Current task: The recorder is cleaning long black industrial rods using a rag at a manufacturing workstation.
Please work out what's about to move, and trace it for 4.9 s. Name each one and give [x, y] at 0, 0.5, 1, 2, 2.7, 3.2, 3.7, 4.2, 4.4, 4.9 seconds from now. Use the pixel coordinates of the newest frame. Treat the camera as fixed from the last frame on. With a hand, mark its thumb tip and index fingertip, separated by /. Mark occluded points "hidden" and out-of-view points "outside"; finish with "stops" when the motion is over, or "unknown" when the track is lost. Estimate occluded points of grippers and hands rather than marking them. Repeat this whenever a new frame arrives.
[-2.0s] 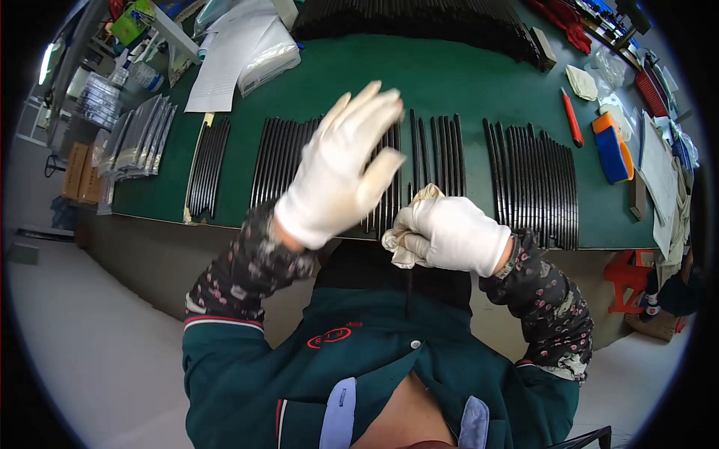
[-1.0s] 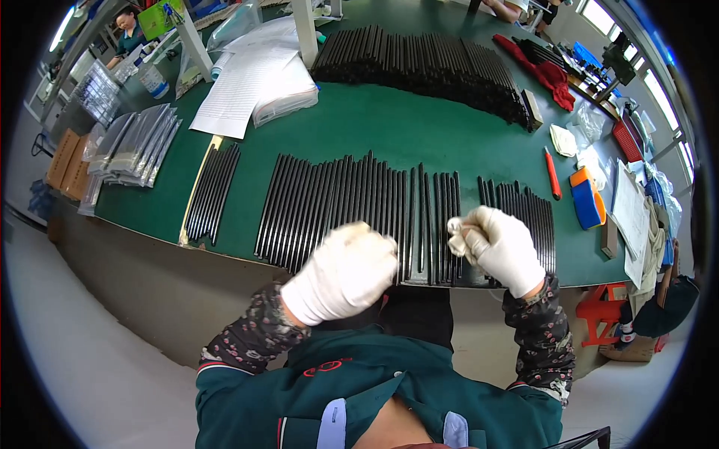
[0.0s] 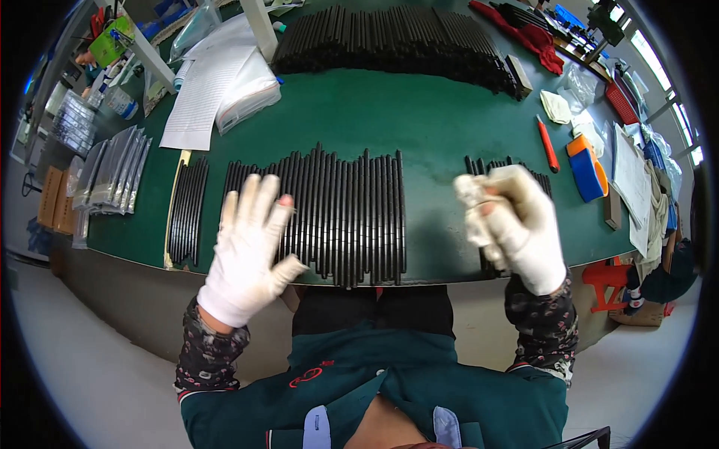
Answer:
stained white rag: [476, 213] [571, 235] [539, 211] [446, 133] [421, 158] [433, 180] [479, 150] [456, 228] [447, 289] [427, 243]
wide row of black rods: [320, 217] [333, 202] stops
small batch of black rods: [485, 168] [497, 204] [447, 197] [445, 199] [439, 208] [441, 224] [461, 232] [431, 233] [433, 230] [439, 222]
left hand: [310, 267]/[295, 197] [505, 295]/[522, 253] [472, 295]/[485, 248] [469, 297]/[485, 262] [467, 300]/[480, 263] [468, 302]/[482, 264] [456, 249]/[479, 211] [460, 201]/[474, 175] unknown
right hand: [480, 206]/[478, 199] [582, 217]/[582, 206] [542, 192]/[540, 185] [436, 143]/[449, 141] [424, 153]/[427, 150] [439, 175]/[441, 168] [481, 160]/[482, 139] [467, 235]/[462, 222] [453, 294]/[447, 282] [436, 271]/[432, 255]

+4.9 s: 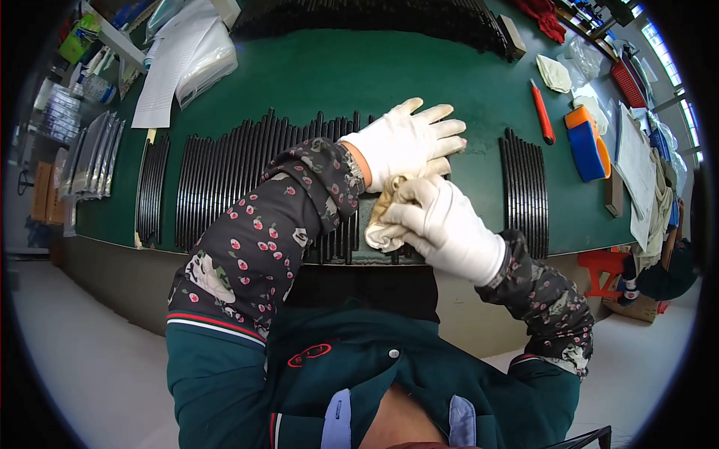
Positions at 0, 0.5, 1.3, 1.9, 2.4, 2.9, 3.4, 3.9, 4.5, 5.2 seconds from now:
stained white rag: [386, 219] [382, 293] [390, 229] [394, 212] [386, 296] [422, 227] [402, 289] [354, 233] [421, 195] [590, 220]
small batch of black rods: [410, 193] [426, 201] [420, 192] [405, 196] [405, 202] [402, 201] [419, 201] [417, 189] [392, 203] [396, 134]
left hand: [442, 169]/[458, 141] [460, 174]/[471, 146] [447, 170]/[461, 142] [426, 170]/[443, 137] [424, 173]/[435, 141] [429, 170]/[436, 138] [455, 175]/[461, 143] [446, 173]/[455, 141] [414, 171]/[428, 135] [536, 231]/[559, 204]
right hand: [398, 251]/[392, 233] [402, 295]/[384, 286] [406, 265]/[396, 254] [404, 255]/[396, 243] [407, 299]/[398, 289] [440, 253]/[433, 245] [419, 296]/[406, 286] [374, 261]/[363, 251] [427, 234]/[419, 223] [595, 233]/[604, 211]

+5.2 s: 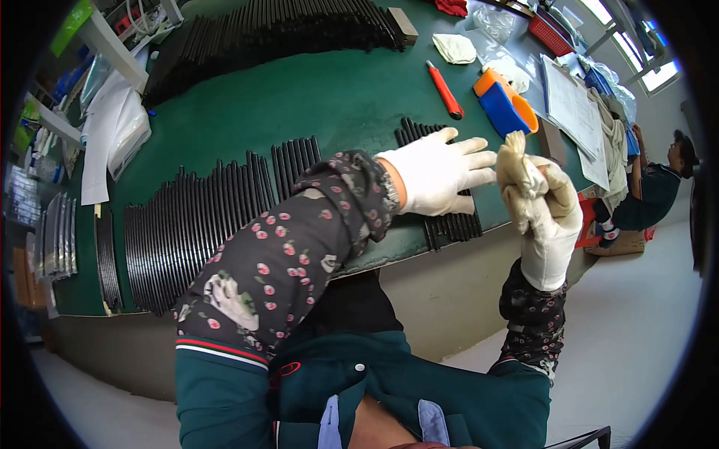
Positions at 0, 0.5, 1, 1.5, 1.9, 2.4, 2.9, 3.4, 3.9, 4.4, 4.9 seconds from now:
stained white rag: [518, 180] [482, 179] [381, 287] [342, 267] [365, 311] [407, 219] [416, 269] [447, 170] [450, 170] [382, 251] [388, 326]
small batch of black rods: [298, 166] [298, 166] [298, 166] [298, 166] [298, 166] [317, 217] [327, 220] [318, 197] [326, 193] [308, 159] [292, 160]
small batch of black rods: [440, 185] [391, 208] [370, 210] [374, 208] [376, 211] [367, 218] [380, 214] [384, 184] [385, 179] [378, 207] [379, 215]
left hand: [469, 209]/[488, 174] [401, 198]/[422, 157] [401, 186]/[406, 152] [402, 189]/[408, 152] [401, 188]/[406, 152] [397, 188]/[405, 151] [398, 186]/[406, 148] [410, 286]/[413, 218] [414, 253]/[422, 214] [405, 184]/[415, 155] [410, 188]/[418, 157]
right hand: [528, 192]/[533, 165] [494, 195]/[495, 170] [408, 288]/[392, 283] [365, 286]/[353, 280] [381, 299]/[369, 299] [426, 257]/[416, 247] [440, 264]/[432, 258] [457, 184]/[451, 164] [455, 185]/[455, 162] [401, 276]/[396, 263] [403, 320]/[392, 314]

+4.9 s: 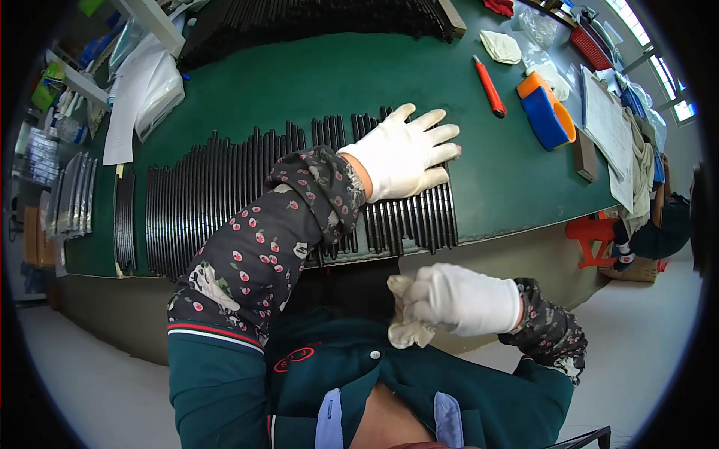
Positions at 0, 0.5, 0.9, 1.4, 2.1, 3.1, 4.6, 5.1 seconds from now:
stained white rag: [407, 314] [361, 242] [380, 246] [451, 199] [374, 130] [333, 157] [400, 131] [370, 143]
small batch of black rods: [330, 135] [330, 135] [330, 135] [339, 177] [341, 173] [343, 191] [347, 177] [355, 180]
small batch of black rods: [410, 200] [409, 194] [407, 193] [402, 171] [405, 180] [411, 199] [409, 181] [417, 187]
left hand: [443, 177]/[453, 147] [442, 176]/[452, 144] [440, 175]/[452, 145] [409, 279]/[444, 245] [413, 274]/[443, 257] [423, 275]/[447, 255] [431, 278]/[458, 242] [435, 276]/[465, 245]
right hand: [422, 310]/[412, 303] [389, 270]/[382, 256] [404, 265]/[393, 255] [469, 212]/[463, 196] [381, 150]/[380, 137] [343, 174]/[339, 156] [405, 131]/[405, 123] [379, 152]/[381, 135]

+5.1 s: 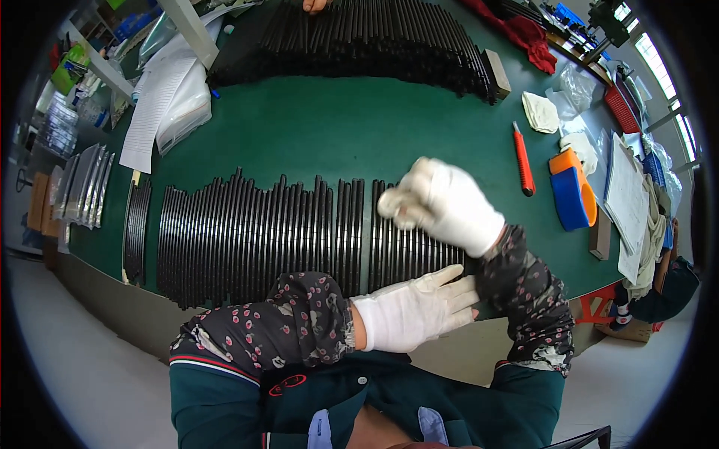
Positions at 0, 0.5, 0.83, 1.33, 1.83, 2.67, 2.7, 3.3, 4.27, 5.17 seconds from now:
stained white rag: [398, 207] [388, 193] [474, 150] [469, 156] [475, 156] [337, 172] [341, 158] [346, 117] [303, 249] [309, 127]
wide row of black rods: [245, 239] [245, 239] [245, 239] [241, 243] [212, 246] stops
small batch of black rods: [434, 249] [434, 246] [437, 230] [436, 252] [436, 252] hidden hidden hidden hidden hidden
long black rod: hidden hidden hidden hidden hidden [345, 197] [346, 195] [351, 188] hidden [319, 192]
left hand: [436, 339]/[469, 314] [439, 338]/[473, 310] [441, 336]/[475, 305] [351, 346]/[355, 265] [378, 336]/[392, 287] [378, 347]/[411, 310] [379, 347]/[412, 311] unknown
right hand: [405, 217]/[410, 201] [399, 204]/[405, 193] [463, 152]/[466, 143] [464, 158]/[470, 149] [466, 159]/[469, 150] [341, 161]/[346, 153] [346, 148]/[352, 140] [343, 113]/[352, 115] [307, 251]/[306, 235] [302, 121]/[314, 113]

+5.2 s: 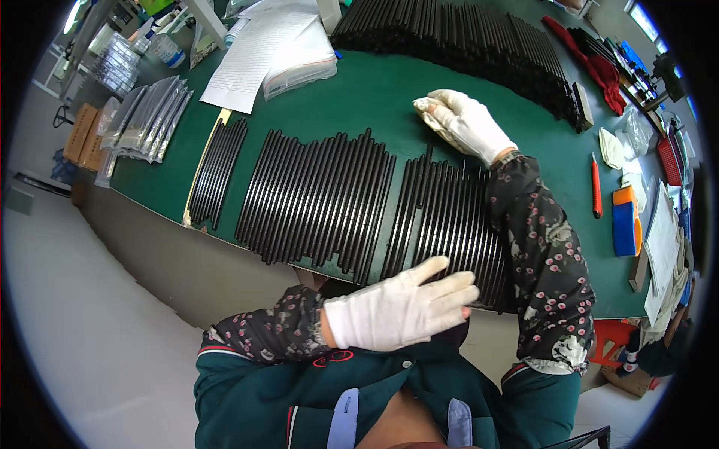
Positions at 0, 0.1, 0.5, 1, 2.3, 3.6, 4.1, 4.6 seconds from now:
stained white rag: [428, 111] [430, 113] [413, 175] [396, 194] [355, 255] [301, 298] [287, 223] [288, 252]
wide row of black rods: [317, 202] [317, 202] [317, 202] [317, 202] [352, 199] [334, 203] [327, 191] [329, 187]
left hand: [425, 340]/[463, 311] [406, 326]/[439, 290] [409, 313]/[433, 281] [424, 305]/[443, 280] [402, 203]/[426, 168] [338, 192]/[357, 155] [342, 191]/[360, 154] [313, 174]/[323, 136]
right hand: [426, 104]/[432, 99] [426, 106]/[434, 107] [408, 177]/[422, 169] [398, 193]/[411, 182] [376, 275]/[361, 259] [312, 309]/[299, 294] [299, 252]/[285, 233] [312, 266]/[287, 241]

